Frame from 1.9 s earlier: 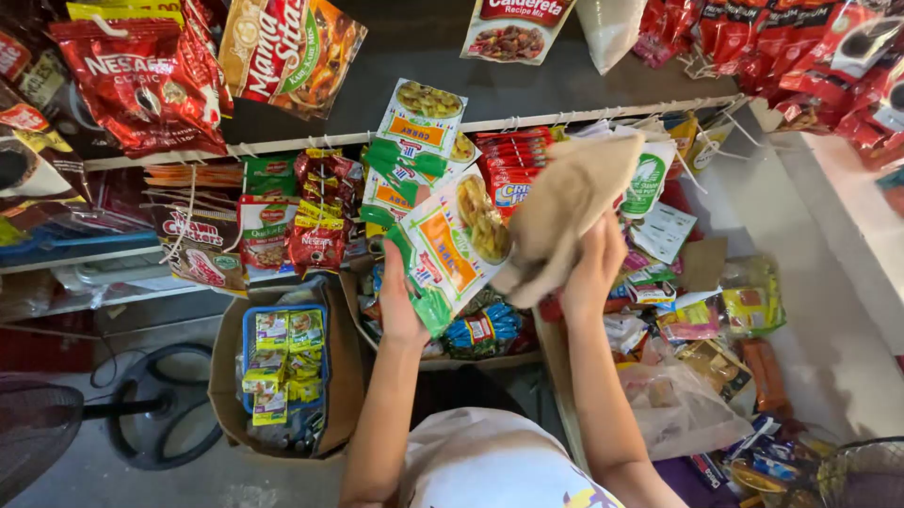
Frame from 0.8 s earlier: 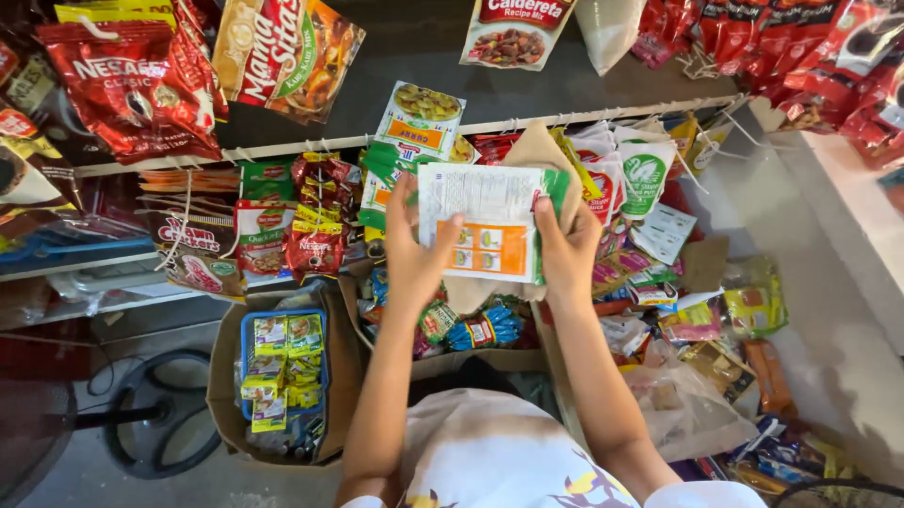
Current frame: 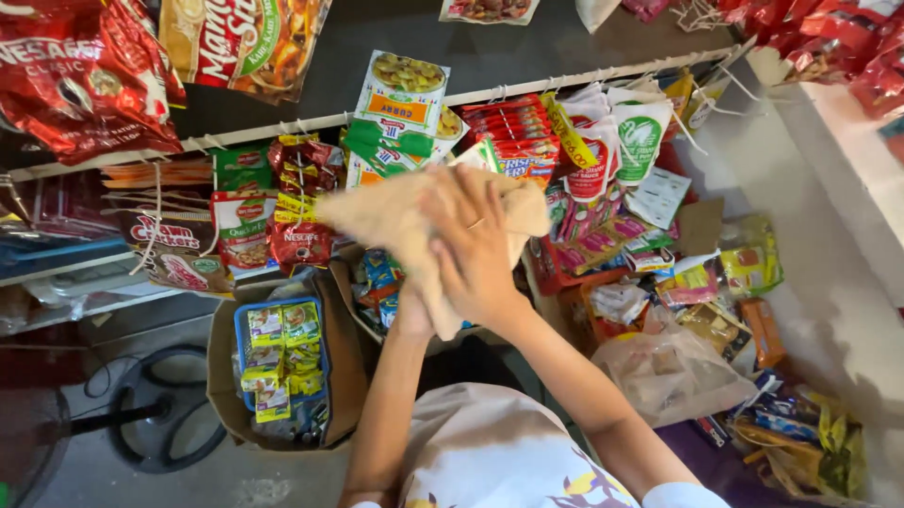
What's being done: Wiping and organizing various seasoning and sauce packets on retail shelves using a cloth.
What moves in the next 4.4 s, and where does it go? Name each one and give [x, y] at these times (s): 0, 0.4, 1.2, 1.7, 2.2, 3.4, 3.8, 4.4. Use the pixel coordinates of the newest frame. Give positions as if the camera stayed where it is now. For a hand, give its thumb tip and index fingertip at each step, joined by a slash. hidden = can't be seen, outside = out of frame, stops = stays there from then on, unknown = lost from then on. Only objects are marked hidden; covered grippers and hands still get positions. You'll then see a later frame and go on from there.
beige cloth: [431, 226] [437, 202] [509, 176] [571, 219] [555, 207] [508, 160] [619, 46] [585, 112]
green and white curry mix packet: [477, 158] [394, 230] [451, 238] [454, 246] [505, 231] [486, 242] [482, 203] [597, 138]
left hand: [417, 253]/[444, 215] [409, 245]/[433, 219] [405, 247]/[442, 218] [408, 269]/[446, 240] [539, 299]/[544, 248] [474, 234]/[505, 214] [447, 200]/[477, 188] [581, 122]/[546, 52]
right hand: [432, 243]/[413, 195] [438, 256]/[437, 198] [515, 167]/[505, 177] [628, 182]/[610, 175] [536, 239]/[534, 205] [518, 216]/[506, 171] [589, 108]/[603, 88] [669, 85]/[654, 88]

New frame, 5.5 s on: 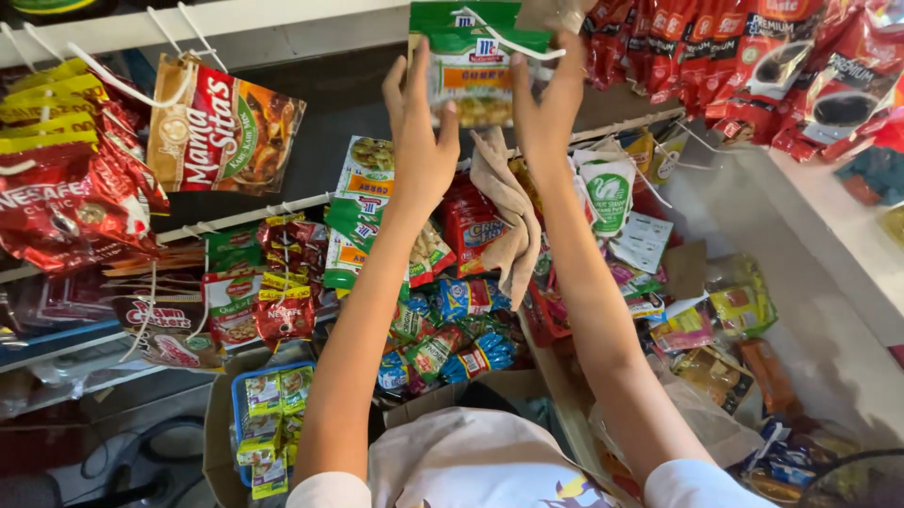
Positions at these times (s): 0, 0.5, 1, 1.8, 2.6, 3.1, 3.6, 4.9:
beige cloth: [508, 219] [508, 219] [508, 219] [508, 219] [467, 219] [490, 212] [353, 346] [295, 387]
green and white curry mix packet: [473, 68] [463, 42] [461, 42] [418, 104] stops
green and white curry mix packet: [366, 186] [366, 186] [366, 186] [375, 177] [360, 189] [360, 202] [377, 343] [402, 297]
left hand: [448, 104]/[422, 42] [428, 62]/[394, 16] [428, 68]/[392, 9] [370, 186]/[355, 185] [338, 217]/[307, 205] [328, 213]/[334, 200] [333, 298]/[360, 266] [349, 358]/[360, 303]
right hand: [520, 52]/[535, 38] [503, 33]/outside [501, 36]/[506, 44] [426, 202]/[426, 197] [482, 200]/[489, 186] [528, 210]/[546, 203] [365, 317]/[347, 272] [366, 392]/[351, 330]

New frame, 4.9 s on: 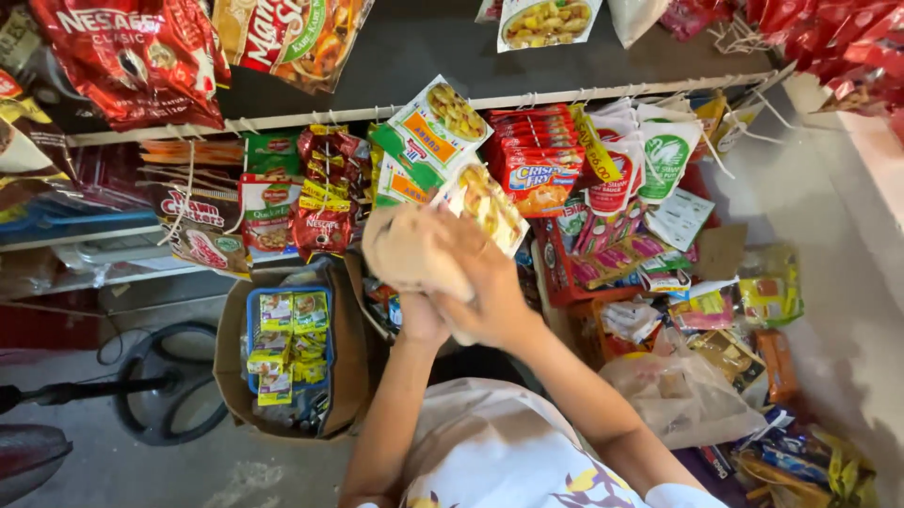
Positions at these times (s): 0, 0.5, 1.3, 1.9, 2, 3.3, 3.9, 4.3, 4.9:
beige cloth: [417, 251] [491, 204] [482, 231] [588, 215] [583, 203] [517, 175] [519, 169] [516, 202] [554, 172]
green and white curry mix packet: [480, 212] [449, 265] [451, 229] [503, 227] [502, 226] [456, 230] [455, 232] [487, 197] [468, 230]
left hand: [422, 261]/[435, 211] [407, 237]/[451, 205] [405, 237]/[470, 197] [459, 227]/[460, 192] [452, 228]/[472, 214] [414, 241]/[459, 208] [422, 246]/[462, 213] [506, 240]/[462, 181] [416, 222]/[451, 206]
right hand: [436, 295]/[434, 230] [504, 207]/[505, 197] [467, 281]/[491, 193] [564, 198]/[563, 170] [577, 188]/[579, 166] [515, 198]/[531, 157] [505, 185]/[520, 149] [488, 236]/[538, 180] [547, 186]/[571, 155]

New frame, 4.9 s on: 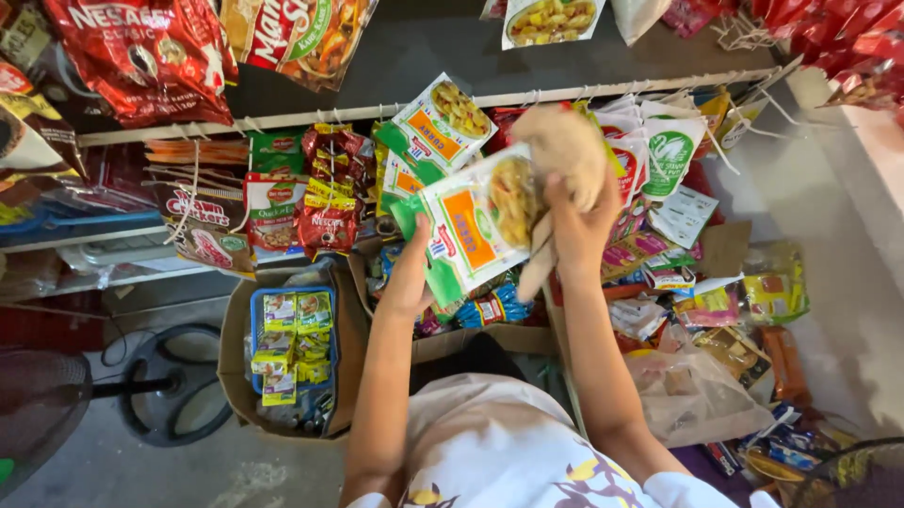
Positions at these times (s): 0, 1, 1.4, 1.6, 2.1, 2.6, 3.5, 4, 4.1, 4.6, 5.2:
beige cloth: [562, 162] [502, 170] [662, 67] [602, 79] [725, 3] [725, 3] [725, 3] [725, 3] [689, 37] [611, 61] [634, 50]
green and white curry mix packet: [473, 226] [469, 244] [479, 203] [488, 197] [574, 141] [651, 56] outside outside stops
green and white curry mix packet: [434, 131] [434, 131] [434, 131] [434, 131] [434, 131] [434, 131] [434, 131] [434, 131] [434, 131] [455, 116] [458, 114]
left hand: [422, 218]/[456, 203] [435, 210]/[476, 197] [441, 198]/[467, 183] [457, 183]/[464, 181] [547, 127]/[541, 103] [618, 80]/[613, 64] [586, 31]/outside [570, 38]/outside [533, 63]/[506, 25] [437, 147]/[388, 112] [444, 104]/[436, 110]
right hand: [552, 181]/[575, 150] [496, 227]/[510, 192] [617, 120]/[639, 102] [565, 127]/[573, 135] [653, 116]/[646, 124] [771, 14]/[748, 24] [647, 10]/outside [623, 28]/[640, 11] [605, 94]/[624, 68] [561, 121]/[577, 88] [585, 120]/[597, 104]

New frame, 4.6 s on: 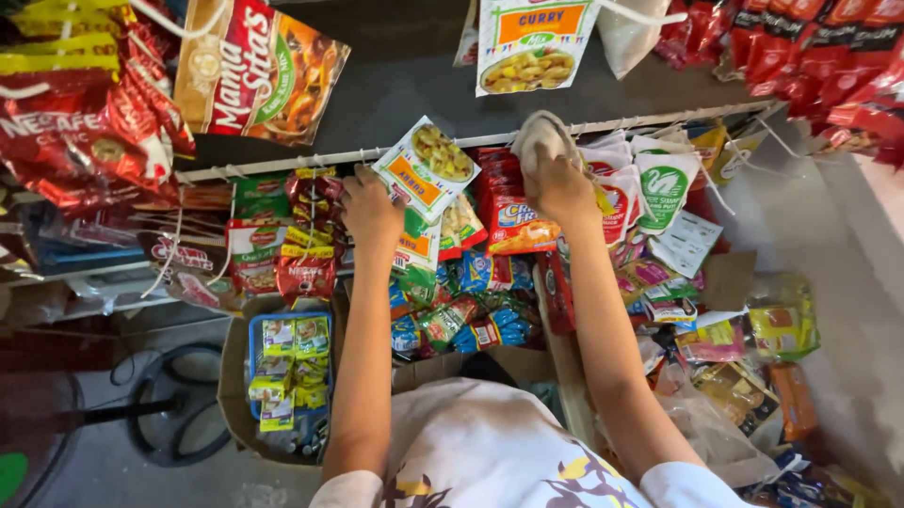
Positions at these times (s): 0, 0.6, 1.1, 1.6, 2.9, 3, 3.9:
beige cloth: [544, 148] [502, 204] [343, 305] [342, 341] [463, 305] [376, 318] [416, 337]
green and white curry mix packet: [421, 172] [413, 181] [444, 191] [437, 239] [442, 308] [410, 344] [408, 371]
left hand: [404, 201]/[354, 169] [401, 168]/[394, 174] [372, 239]/[386, 213] [361, 284]/[384, 258] [388, 313]/[428, 284] [386, 316]/[420, 305] [444, 363]/[388, 284]
right hand: [528, 175]/[543, 142] [536, 190]/[549, 174] [379, 308]/[376, 266] [375, 344]/[360, 294] [528, 256]/[549, 212] [416, 316]/[431, 265] [408, 457]/[431, 310]

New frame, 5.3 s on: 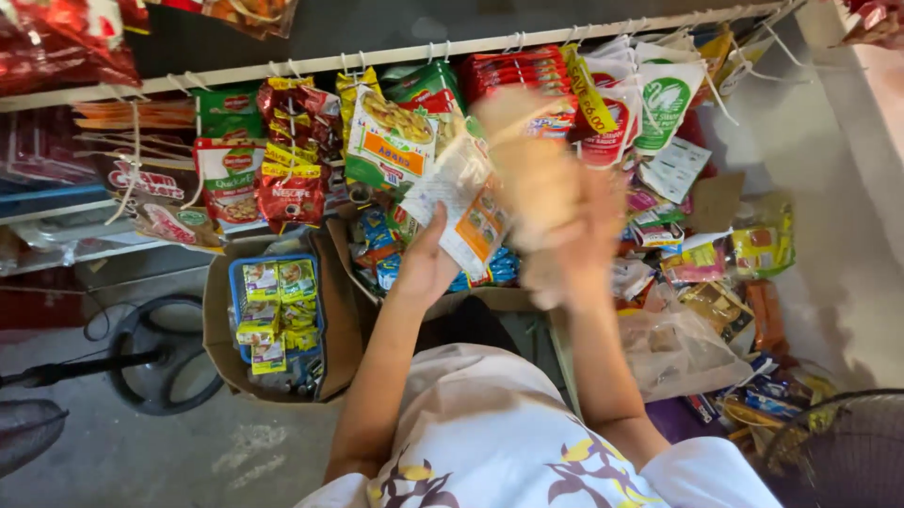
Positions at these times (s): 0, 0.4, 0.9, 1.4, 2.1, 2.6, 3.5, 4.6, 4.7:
beige cloth: [530, 183] [451, 171] [500, 107] [481, 107] [512, 223] [535, 137] [464, 136] [580, 67] [593, 57]
green and white curry mix packet: [463, 209] [450, 246] [468, 200] [437, 202] [466, 109] [457, 143] [436, 182] [466, 154] [494, 139]
left hand: [438, 206]/[463, 184] [449, 220]/[466, 189] [449, 211]/[477, 176] [409, 191]/[446, 162] [513, 211]/[489, 116] [421, 163]/[437, 141] [441, 187]/[453, 159] [437, 152]/[441, 139] [468, 134]/[475, 132]
right hand: [555, 216]/[584, 167] [476, 139]/[472, 103] [522, 118]/[529, 91] [469, 143]/[487, 113] [512, 134]/[493, 92] [504, 138]/[516, 98] [446, 159]/[465, 99] [553, 63]/[555, 61] [579, 57]/[547, 67]

